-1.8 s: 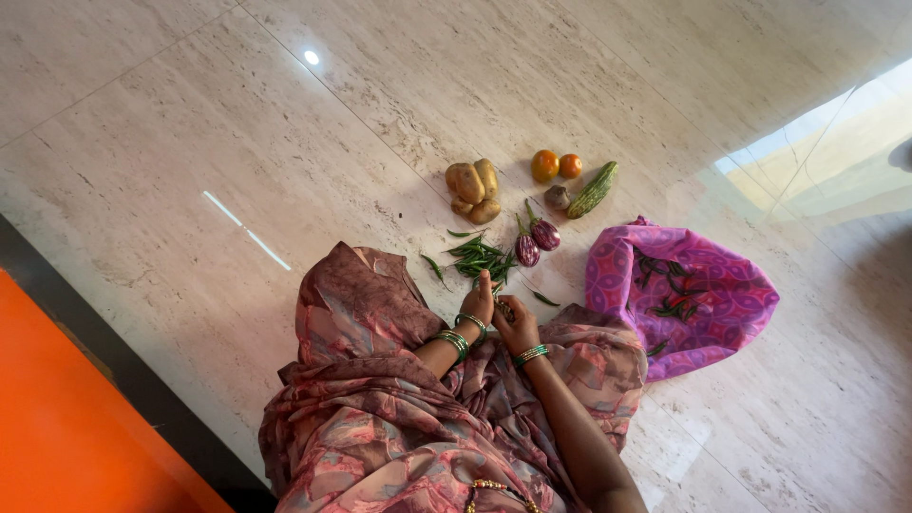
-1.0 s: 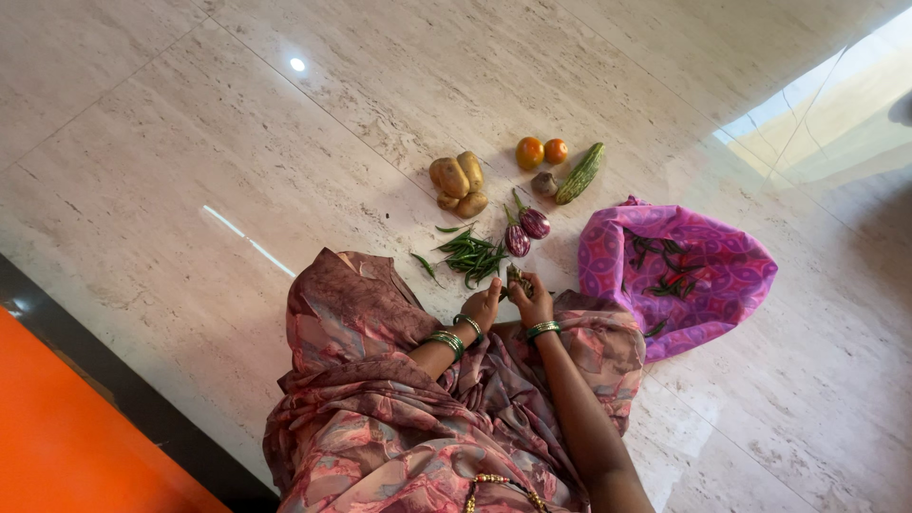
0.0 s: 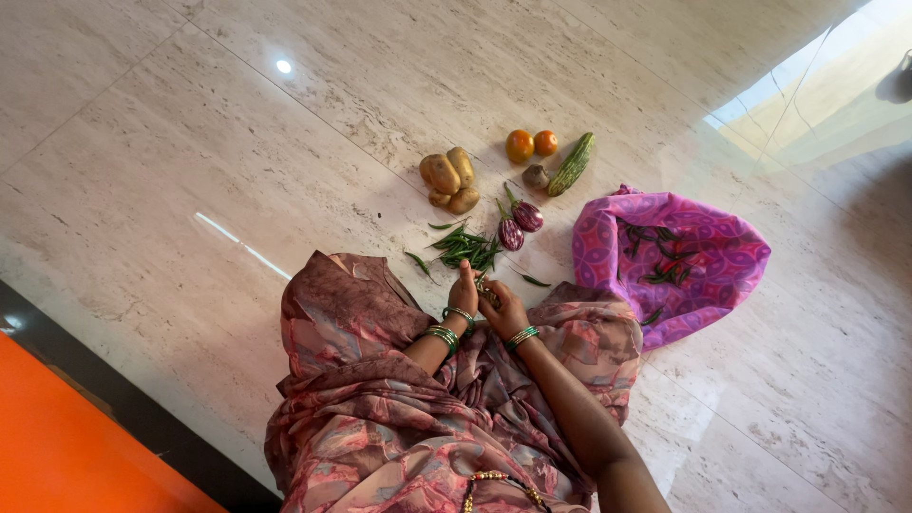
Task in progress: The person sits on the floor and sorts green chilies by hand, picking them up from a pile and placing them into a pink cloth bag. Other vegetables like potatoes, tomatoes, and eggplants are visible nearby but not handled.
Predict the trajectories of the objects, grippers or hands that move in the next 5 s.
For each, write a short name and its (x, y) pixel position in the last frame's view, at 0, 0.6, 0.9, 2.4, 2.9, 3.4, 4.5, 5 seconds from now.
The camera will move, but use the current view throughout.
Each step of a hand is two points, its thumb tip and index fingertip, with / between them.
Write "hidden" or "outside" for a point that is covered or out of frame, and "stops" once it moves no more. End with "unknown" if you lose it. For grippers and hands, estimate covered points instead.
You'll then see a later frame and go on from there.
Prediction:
handful of green chilies: (486, 291) (487, 292) (512, 271) (489, 287) (506, 272) (506, 275) (515, 266) (492, 289)
left hand: (464, 262)/(486, 280) (467, 263)/(486, 282) (492, 278)/(497, 288) (466, 262)/(489, 277) (485, 266)/(492, 296) (486, 268)/(490, 297) (492, 270)/(488, 267) (486, 262)/(487, 273)
right hand: (480, 299)/(485, 285) (482, 299)/(486, 286) (510, 274)/(516, 266) (484, 295)/(489, 283) (501, 279)/(509, 269) (499, 278)/(506, 270) (511, 266)/(519, 260) (484, 295)/(489, 282)

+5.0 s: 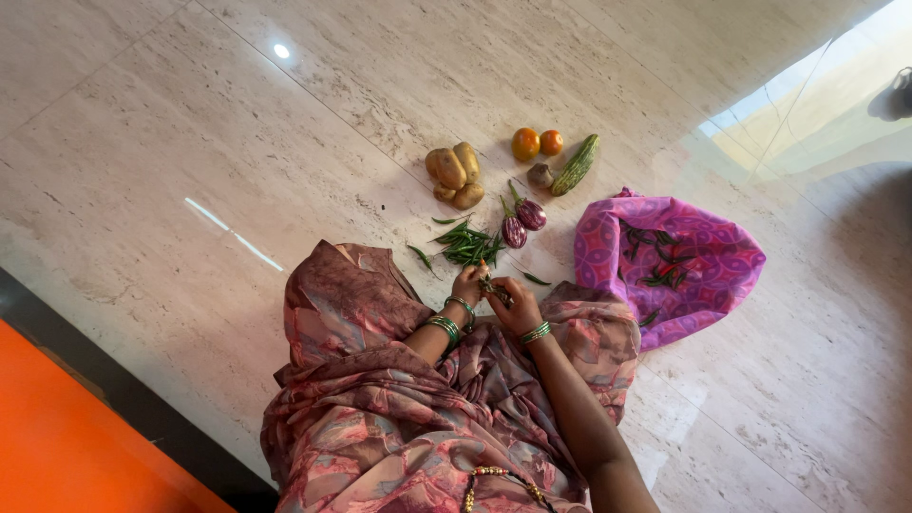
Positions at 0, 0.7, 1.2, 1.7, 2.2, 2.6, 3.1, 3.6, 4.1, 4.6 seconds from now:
handful of green chilies: (494, 289) (507, 275) (521, 268) (513, 266) (497, 278) (507, 264) (513, 269) stops
left hand: (487, 262)/(488, 273) (500, 278)/(499, 292) (482, 276)/(489, 266) (485, 271)/(480, 267) (488, 269)/(493, 270) (497, 278)/(501, 278) stops
right hand: (487, 294)/(492, 282) (501, 279)/(505, 274) (512, 267)/(515, 260) (506, 267)/(514, 260) (489, 283)/(490, 272) (501, 269)/(510, 259) (503, 275)/(509, 262) stops

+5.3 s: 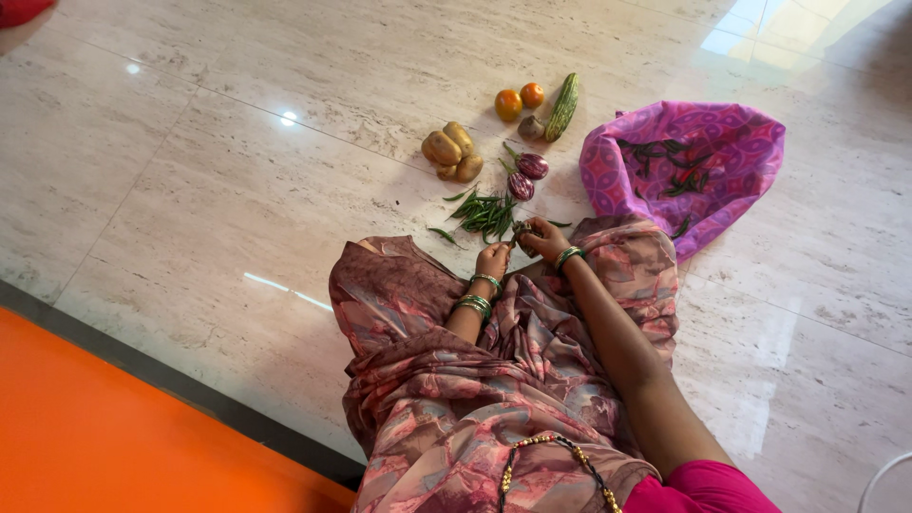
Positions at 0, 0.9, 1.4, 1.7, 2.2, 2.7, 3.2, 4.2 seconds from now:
handful of green chilies: (523, 229) (529, 225) (529, 226) (523, 229) (495, 254) (509, 251) (496, 265) (512, 248)
left hand: (508, 239)/(515, 249) (509, 239)/(516, 240) (511, 240)/(514, 236) (507, 234)/(515, 249) (488, 223)/(496, 226) (505, 229)/(508, 231) (485, 231)/(489, 238) (497, 232)/(503, 238)
right hand: (517, 232)/(516, 224) (520, 227)/(517, 221) (521, 229)/(518, 221) (528, 233)/(523, 221) (505, 269)/(492, 260) (510, 253)/(507, 239) (497, 278)/(494, 267) (507, 250)/(510, 239)

